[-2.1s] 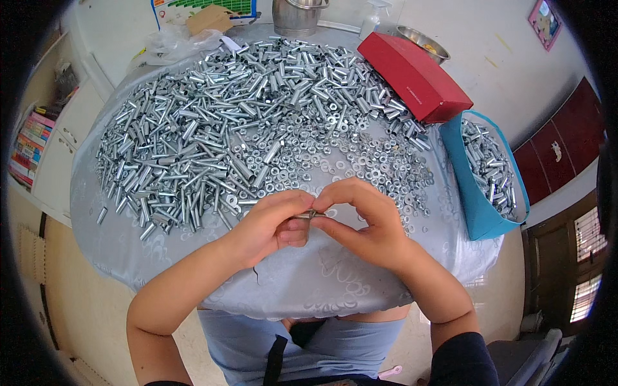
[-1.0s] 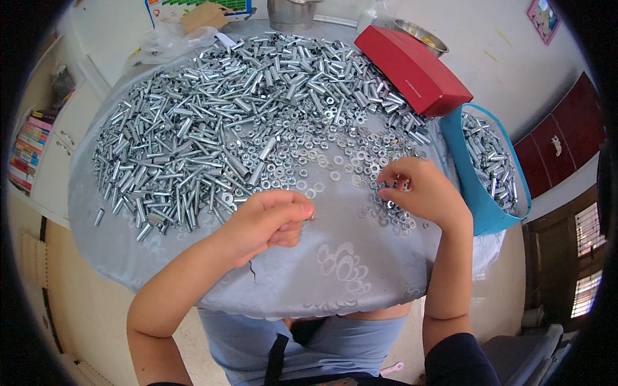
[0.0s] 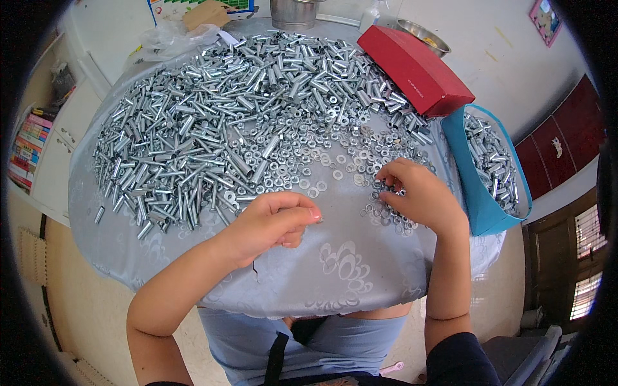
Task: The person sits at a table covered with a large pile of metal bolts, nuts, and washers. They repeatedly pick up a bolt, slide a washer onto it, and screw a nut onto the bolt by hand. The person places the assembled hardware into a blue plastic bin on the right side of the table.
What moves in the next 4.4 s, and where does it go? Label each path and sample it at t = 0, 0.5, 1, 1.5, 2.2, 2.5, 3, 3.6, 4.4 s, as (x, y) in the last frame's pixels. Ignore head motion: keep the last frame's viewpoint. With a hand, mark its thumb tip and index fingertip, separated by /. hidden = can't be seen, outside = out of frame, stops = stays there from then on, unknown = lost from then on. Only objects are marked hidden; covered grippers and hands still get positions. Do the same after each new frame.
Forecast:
steel bolt with sleeve and washers: (315, 218) (317, 216) (312, 202) (313, 206) (310, 217) (311, 219) (306, 221) (308, 224) (305, 218)
steel hex nut: hidden (350, 188) (324, 200) (322, 207) (317, 217) (324, 220) (321, 222) (317, 225) (321, 220)
left hand: (315, 214)/(317, 221) (318, 212)/(320, 219) (309, 194)/(314, 203) (313, 195)/(314, 212) (312, 204)/(299, 221) (309, 201)/(296, 227) (303, 201)/(289, 226) (301, 207)/(287, 227) (299, 194)/(287, 226)
right hand: (387, 196)/(388, 183) (353, 195)/(352, 183) (327, 211)/(328, 194) (320, 219)/(326, 198) (319, 220)/(325, 213) (317, 232)/(327, 220) (313, 224)/(333, 237) (322, 215)/(331, 245) (320, 229)/(319, 219)

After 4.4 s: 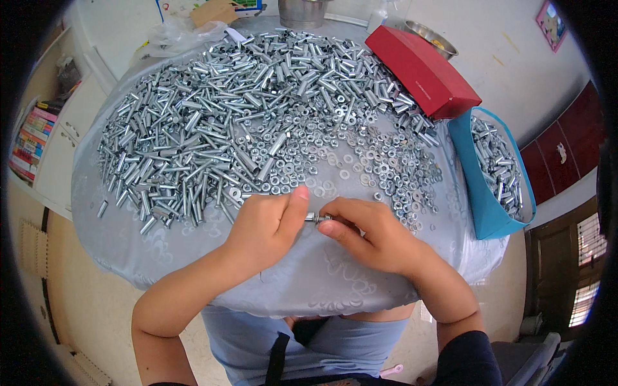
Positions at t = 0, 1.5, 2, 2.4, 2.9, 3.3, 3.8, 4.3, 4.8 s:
left hand: (305, 193)/(292, 224) (305, 195)/(290, 222) (308, 198)/(291, 224) (311, 201)/(294, 225) stops

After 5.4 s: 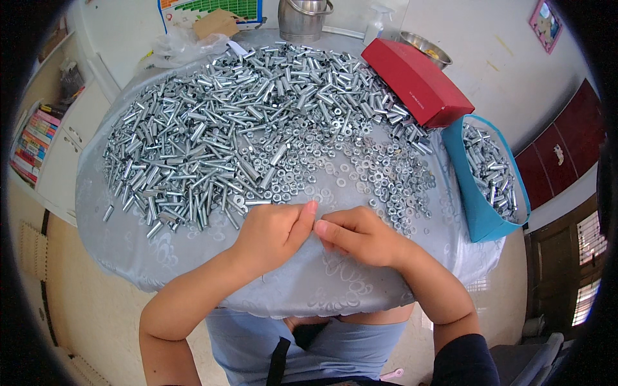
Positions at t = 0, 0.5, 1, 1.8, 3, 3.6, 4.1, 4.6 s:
steel bolt with sleeve and washers: (314, 226) (319, 207) hidden hidden hidden hidden hidden hidden
steel bolt: hidden hidden hidden hidden (257, 190) (264, 174) (271, 175) (276, 182)
steel tube sleeve: (258, 202) (258, 202) (258, 202) (258, 202) (276, 196) (305, 163) (305, 166) (300, 175)
left hand: (314, 210)/(298, 229) (301, 205)/(295, 183) (299, 197)/(291, 173) (240, 151)/(242, 153) (248, 193)/(256, 188) (268, 182)/(275, 168) (274, 182)/(282, 171) (273, 156)/(285, 171)
right hand: (317, 225)/(333, 250) (341, 190)/(350, 230) (478, 126)/(465, 132) (386, 154)/(389, 155) (297, 204)/(299, 190) (322, 170)/(324, 157) (319, 170)/(321, 159) (316, 175)/(316, 166)

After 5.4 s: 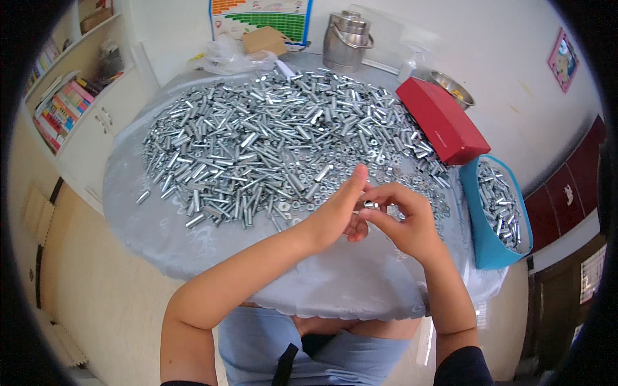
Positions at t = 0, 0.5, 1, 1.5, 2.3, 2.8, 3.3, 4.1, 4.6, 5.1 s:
steel bolt: (357, 208) (367, 216) (355, 204) (365, 209) (366, 212) (368, 213) (367, 212) (367, 209) (369, 215) (380, 230)
steel tube sleeve: (368, 205) (362, 216) hidden hidden hidden hidden hidden hidden hidden hidden
left hand: (355, 166)/(381, 205) (379, 208)/(382, 219) (356, 192)/(359, 206) (360, 205)/(362, 215) (362, 208)/(363, 218) (364, 208)/(365, 218) (362, 207)/(364, 216) (362, 205)/(364, 215) (364, 211)/(366, 220) (379, 225)/(381, 237)
right hand: (365, 214)/(365, 198) (380, 227)/(379, 208) (404, 219)/(402, 209) (412, 250)/(413, 238) (414, 243)/(413, 238) (408, 243)/(407, 238) (407, 242)/(403, 232) (407, 242)/(409, 234) (405, 244)/(407, 237) (391, 234)/(393, 225)

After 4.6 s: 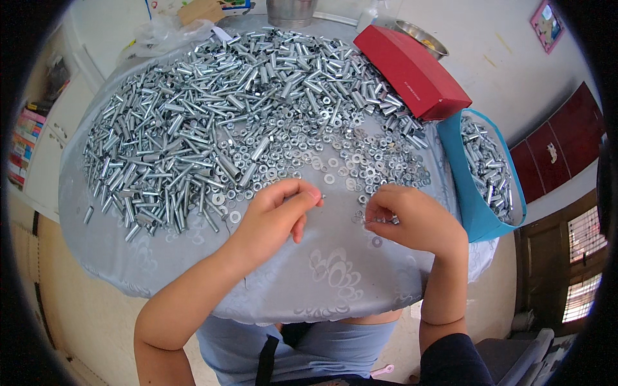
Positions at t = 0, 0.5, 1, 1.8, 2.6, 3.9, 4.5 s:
steel bolt: (322, 197) (338, 216) (332, 208) (323, 212) (326, 210) (317, 203) (314, 213)
small steel washer: hidden (344, 216) (338, 207) (329, 213) (330, 210) (322, 203) (317, 213)
steel hex nut: hidden hidden hidden hidden (359, 189) (329, 201) (325, 217)
left hand: (314, 194)/(320, 203) (335, 211)/(340, 224) (326, 202)/(333, 212) (321, 196)/(323, 211) (325, 199)/(332, 212) (314, 184)/(317, 203) (311, 183)/(311, 208)
right hand: (375, 226)/(377, 217) (354, 220)/(355, 208) (347, 215)/(347, 201) (339, 222)/(339, 207) (365, 199)/(365, 186) (338, 212)/(334, 194) (328, 230)/(334, 220)

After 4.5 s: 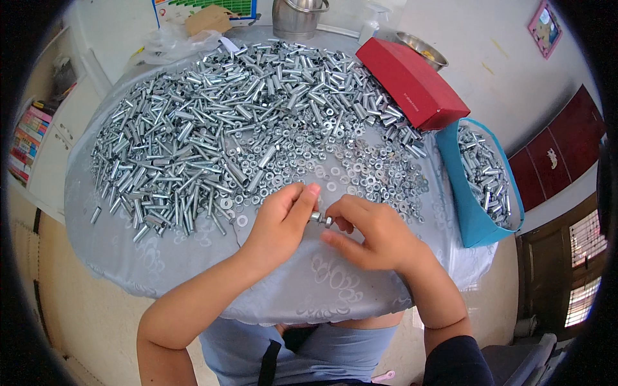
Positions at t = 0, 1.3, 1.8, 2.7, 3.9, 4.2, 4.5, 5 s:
left hand: (315, 189)/(315, 213) (321, 193)/(320, 218) (321, 195)/(320, 220) (322, 197)/(322, 219) (332, 215)/(332, 209) outside outside outside
right hand: (331, 233)/(337, 224) (329, 241)/(345, 231) (328, 237)/(335, 223) (325, 239)/(330, 224) (489, 134)/(474, 138) (454, 132)/(448, 140) (422, 136)/(418, 147) (381, 159)/(383, 165)

